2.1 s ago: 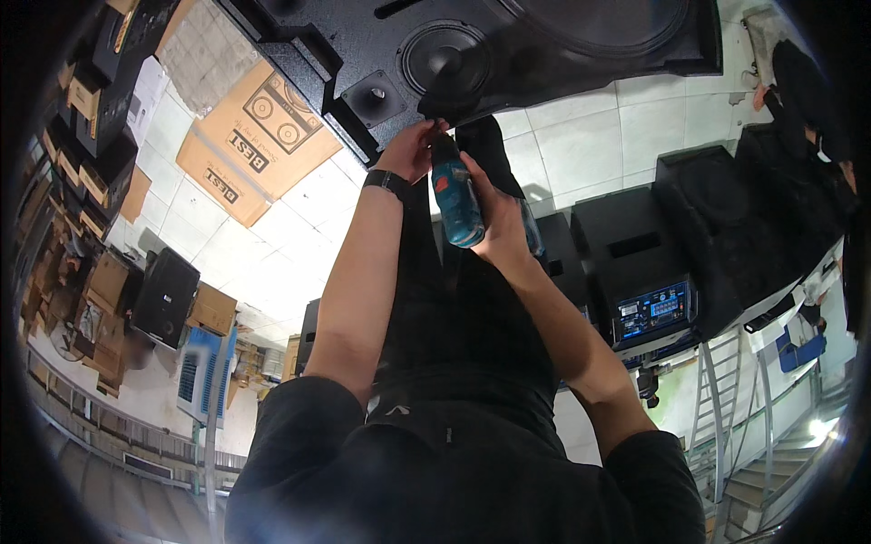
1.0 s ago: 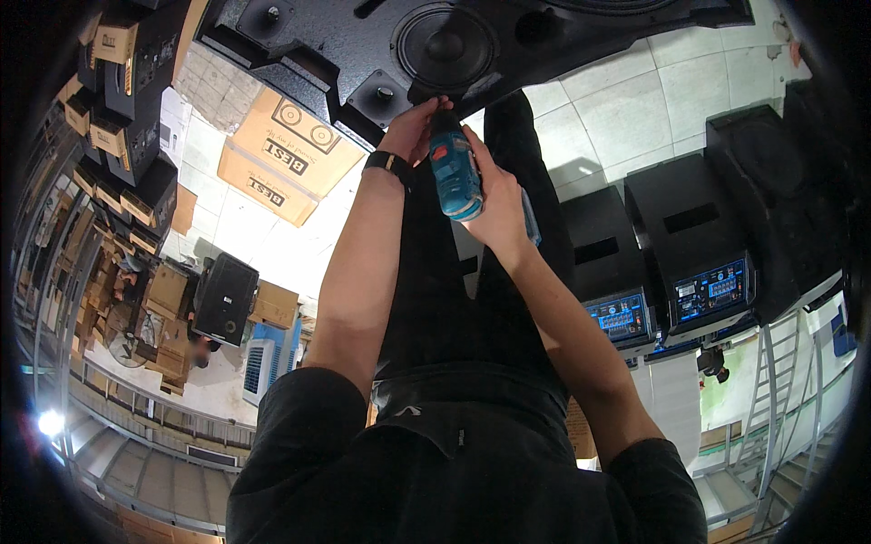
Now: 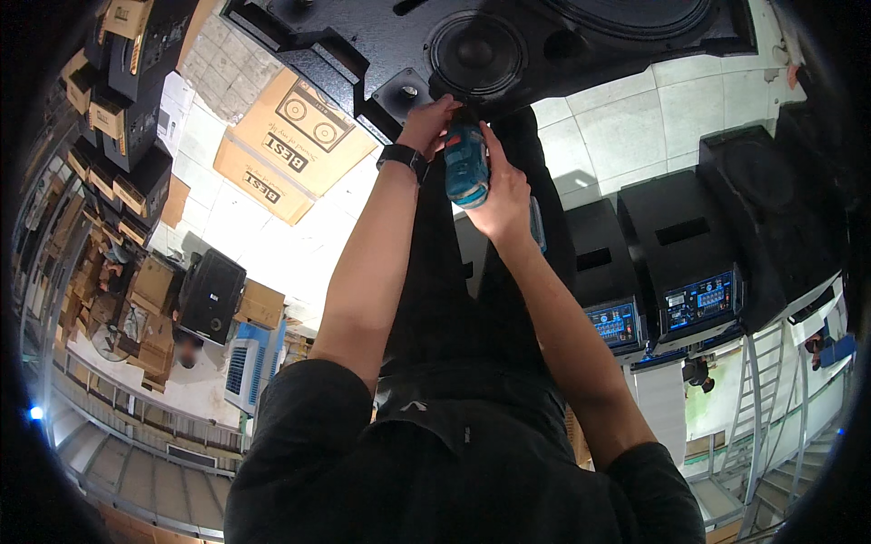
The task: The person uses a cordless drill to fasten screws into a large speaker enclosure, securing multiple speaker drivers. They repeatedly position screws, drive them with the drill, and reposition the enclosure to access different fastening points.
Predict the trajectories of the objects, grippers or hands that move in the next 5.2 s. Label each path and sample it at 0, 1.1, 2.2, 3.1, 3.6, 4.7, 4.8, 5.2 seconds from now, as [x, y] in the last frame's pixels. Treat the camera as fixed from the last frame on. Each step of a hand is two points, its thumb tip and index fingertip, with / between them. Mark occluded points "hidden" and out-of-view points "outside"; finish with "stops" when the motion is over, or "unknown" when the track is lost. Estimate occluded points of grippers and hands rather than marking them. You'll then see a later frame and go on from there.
teal cordless drill: [465, 160] [463, 145] [470, 142] [446, 121] [447, 118] [463, 139] [468, 145] [478, 139]
right hand: [460, 179]/[486, 123] [465, 169]/[482, 116] [425, 279]/[437, 237] [419, 261]/[425, 190] [405, 281]/[398, 210] [456, 157]/[466, 90] [461, 161]/[471, 95] [482, 157]/[465, 90]

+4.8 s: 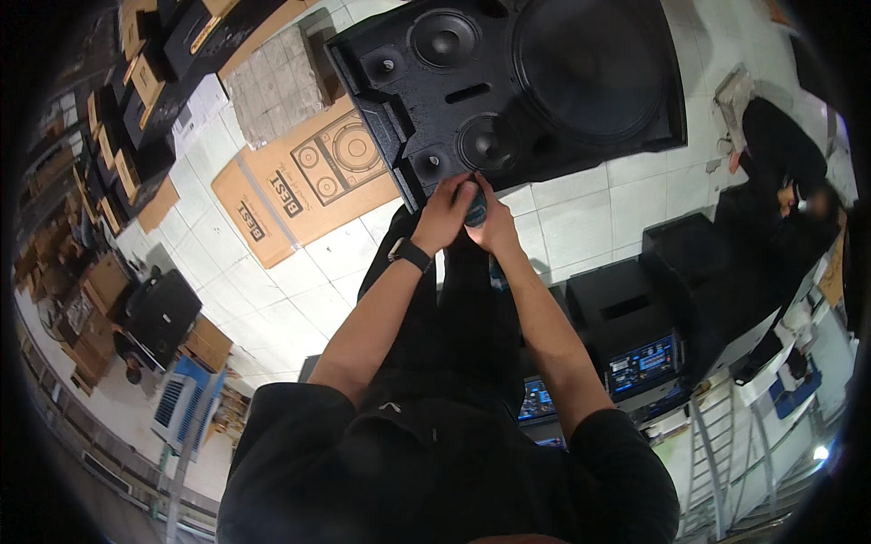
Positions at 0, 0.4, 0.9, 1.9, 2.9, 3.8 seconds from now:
teal cordless drill: [474, 205] [480, 203] [495, 182] [500, 190] [493, 191] [494, 198]
left hand: [472, 189]/[464, 176] [447, 200]/[467, 198] [474, 173]/[478, 145] [476, 167]/[464, 135] [472, 166]/[462, 135] [472, 170]/[455, 141]
right hand: [463, 219]/[480, 172] [479, 217]/[478, 167] [502, 198]/[471, 162] [517, 200]/[468, 177] [506, 200]/[465, 180] [505, 206]/[468, 187]

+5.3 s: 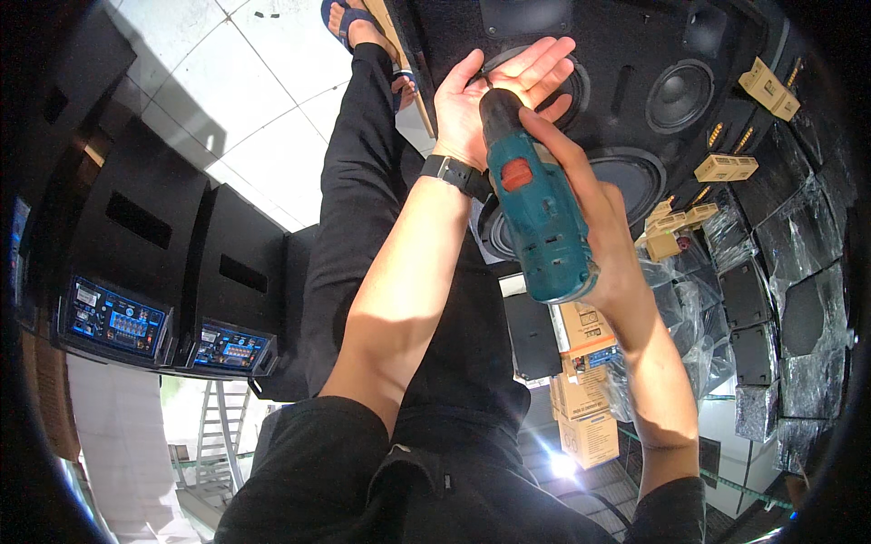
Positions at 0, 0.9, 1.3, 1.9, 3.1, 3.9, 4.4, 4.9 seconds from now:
teal cordless drill: [536, 201] [543, 198] [541, 197] [540, 192] [546, 187] [544, 189] [510, 184] [460, 146]
left hand: [472, 50]/[551, 39] [472, 48]/[551, 39] [470, 48]/[553, 39] [473, 49]/[553, 42] [472, 47]/[554, 41] [475, 46]/[551, 40] [459, 72]/[510, 77] [439, 31]/[427, 37]
right hand: [517, 228]/[532, 111] [516, 230]/[533, 112] [516, 226]/[528, 113] [517, 225]/[525, 111] [531, 220]/[521, 107] [528, 223]/[518, 109] [503, 209]/[529, 102] [481, 180]/[504, 105]

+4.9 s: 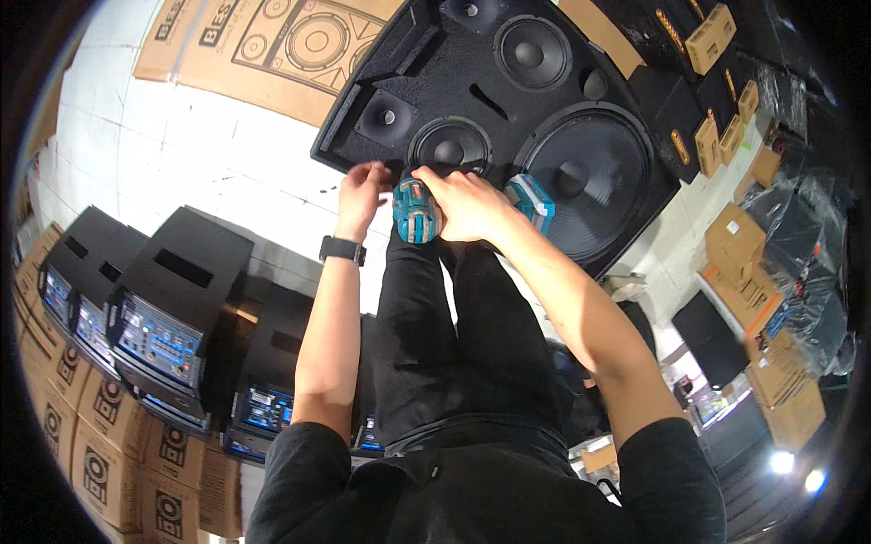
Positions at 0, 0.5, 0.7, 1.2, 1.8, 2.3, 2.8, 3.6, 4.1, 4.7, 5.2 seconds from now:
teal cordless drill: [416, 208] [403, 202] [401, 203] [393, 210] [445, 340] [467, 354] [472, 361] [505, 311] [507, 298] [496, 315] [549, 391]
small black screw: hidden hidden hidden hidden [394, 205] [426, 236] [431, 258] [486, 237] [486, 223] [476, 239] [573, 314]
left hand: [379, 163]/[385, 166] [424, 65]/[431, 64] [424, 64]/[427, 61] [399, 67]/[400, 60] [379, 202]/[390, 209] [419, 225]/[428, 234] [427, 250]/[430, 259] [439, 175]/[439, 199] [424, 148]/[420, 138] [425, 144]/[425, 135] [444, 384]/[453, 345]
right hand: [442, 217]/[422, 174] [420, 225]/[422, 173] [413, 229]/[421, 174] [399, 231]/[418, 180] [430, 354]/[454, 294] [453, 368]/[481, 311] [466, 362]/[489, 322] [498, 323]/[520, 276] [500, 311]/[519, 264] [489, 328]/[509, 284] [527, 396]/[580, 367]

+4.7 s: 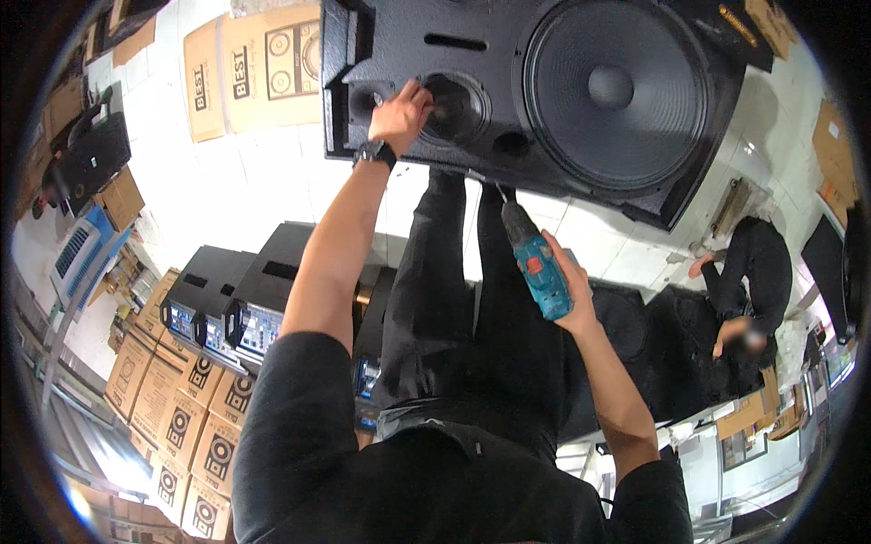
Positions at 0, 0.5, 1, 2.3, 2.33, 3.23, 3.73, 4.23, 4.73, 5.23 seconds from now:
teal cordless drill: [539, 267] [575, 361] hidden [621, 540] [629, 536] hidden hidden hidden hidden hidden
small black screw: [497, 186] [554, 257] hidden outside outside hidden hidden hidden hidden hidden
left hand: [429, 107]/[427, 99] [358, 343]/[366, 305] unknown
right hand: [536, 282]/[546, 229] [551, 365]/[604, 330] [657, 384]/[721, 358] [600, 531]/outside [611, 528]/outside unknown

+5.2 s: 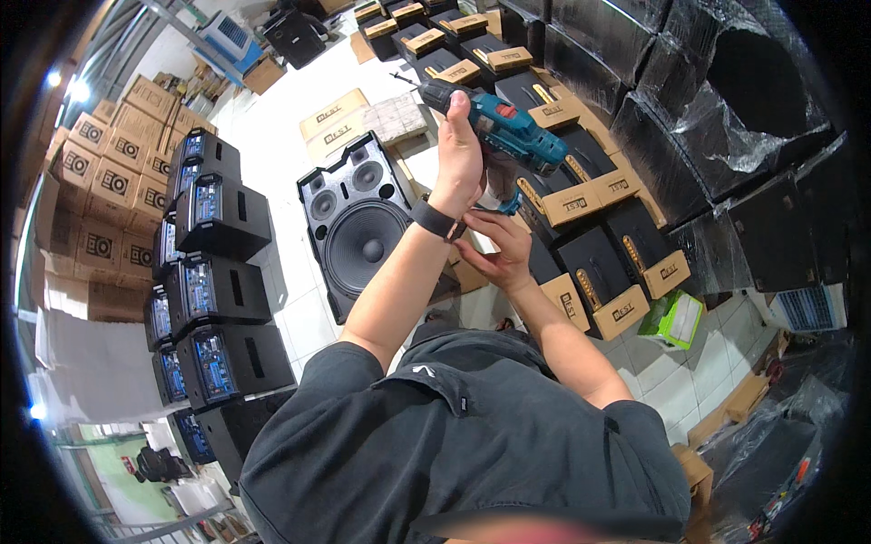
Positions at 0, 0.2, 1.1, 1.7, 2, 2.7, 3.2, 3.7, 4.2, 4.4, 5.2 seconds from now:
teal cordless drill: [504, 125] [511, 121] [372, 148] [326, 146] [355, 146] [344, 113] [351, 132] [359, 153] [358, 168] [356, 169] [366, 158]
small black screw: [400, 78] [403, 72] [306, 119] [296, 176] [294, 191] [283, 155] [319, 170] [336, 189] [333, 198] [332, 197] [340, 189]
left hand: [452, 92]/[492, 100] [461, 88]/[496, 105] [329, 130]/[385, 120] [270, 172]/[290, 161] [269, 203]/[278, 198] [269, 160]/[269, 157] [320, 221]/[334, 221] [332, 218]/[348, 221] [338, 219]/[352, 215] stops
right hand: [457, 243]/[463, 216] [461, 236]/[467, 209] [428, 212]/[423, 175] [349, 188]/[336, 176] [357, 163]/[346, 157] [349, 126]/[329, 125] [355, 143]/[349, 140] [364, 161]/[354, 161] [356, 173]/[358, 176] [358, 177]/[354, 176] [369, 168]/[365, 167]

